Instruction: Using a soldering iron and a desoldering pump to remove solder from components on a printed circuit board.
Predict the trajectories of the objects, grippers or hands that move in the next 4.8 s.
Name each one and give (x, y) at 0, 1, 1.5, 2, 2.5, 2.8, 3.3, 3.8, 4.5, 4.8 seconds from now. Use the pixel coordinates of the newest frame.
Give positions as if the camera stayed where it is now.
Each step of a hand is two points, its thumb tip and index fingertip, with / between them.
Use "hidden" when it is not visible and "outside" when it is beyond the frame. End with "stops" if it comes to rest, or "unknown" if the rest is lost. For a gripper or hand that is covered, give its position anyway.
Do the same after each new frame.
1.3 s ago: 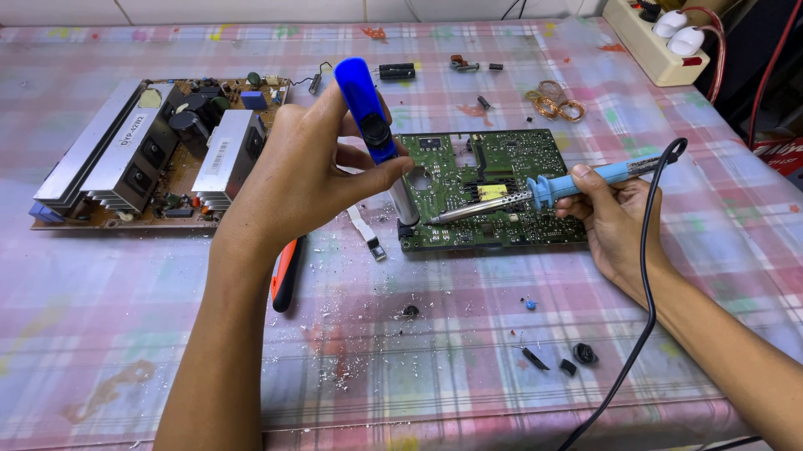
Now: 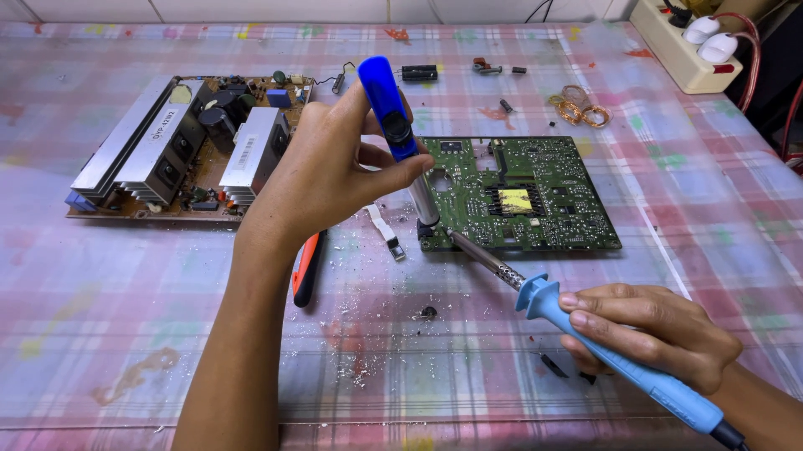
light blue soldering iron: (583, 328) (561, 345) (580, 334) (594, 316) (593, 308) (602, 308) (598, 302) (594, 305) (602, 273) (596, 257)
right hand: (564, 335)/(575, 313) (550, 358)/(554, 338) (567, 328)/(572, 313) (588, 304)/(602, 306) (588, 302)/(601, 296) (598, 301)/(612, 297) (596, 296)/(607, 291) (585, 302)/(598, 292) (615, 250)/(616, 270) (608, 236)/(610, 256)

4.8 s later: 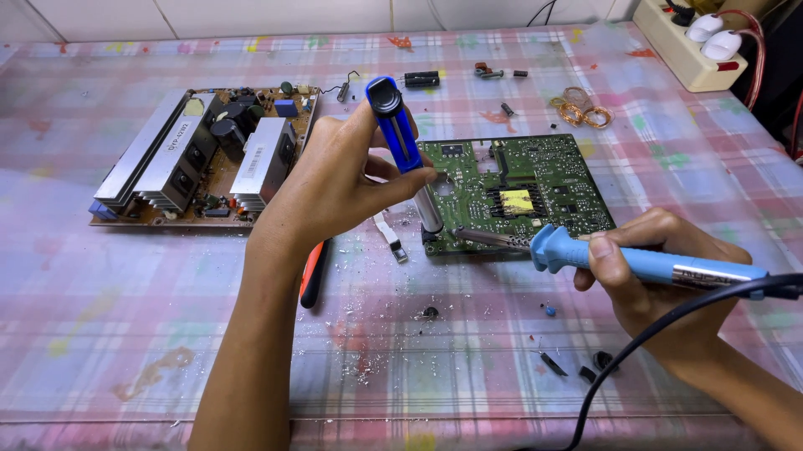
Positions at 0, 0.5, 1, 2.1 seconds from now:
blue desoldering pump: (406, 157) (393, 150) (388, 149) (338, 138)
light blue soldering iron: (590, 256) (585, 191) (587, 159) (593, 162)
left hand: (433, 176)/(395, 150) (419, 158)/(389, 134) (415, 157)/(383, 134) (301, 65)/(325, 96)
right hand: (600, 235)/(604, 254) (564, 171)/(582, 189) (579, 131)/(597, 151) (589, 138)/(601, 155)

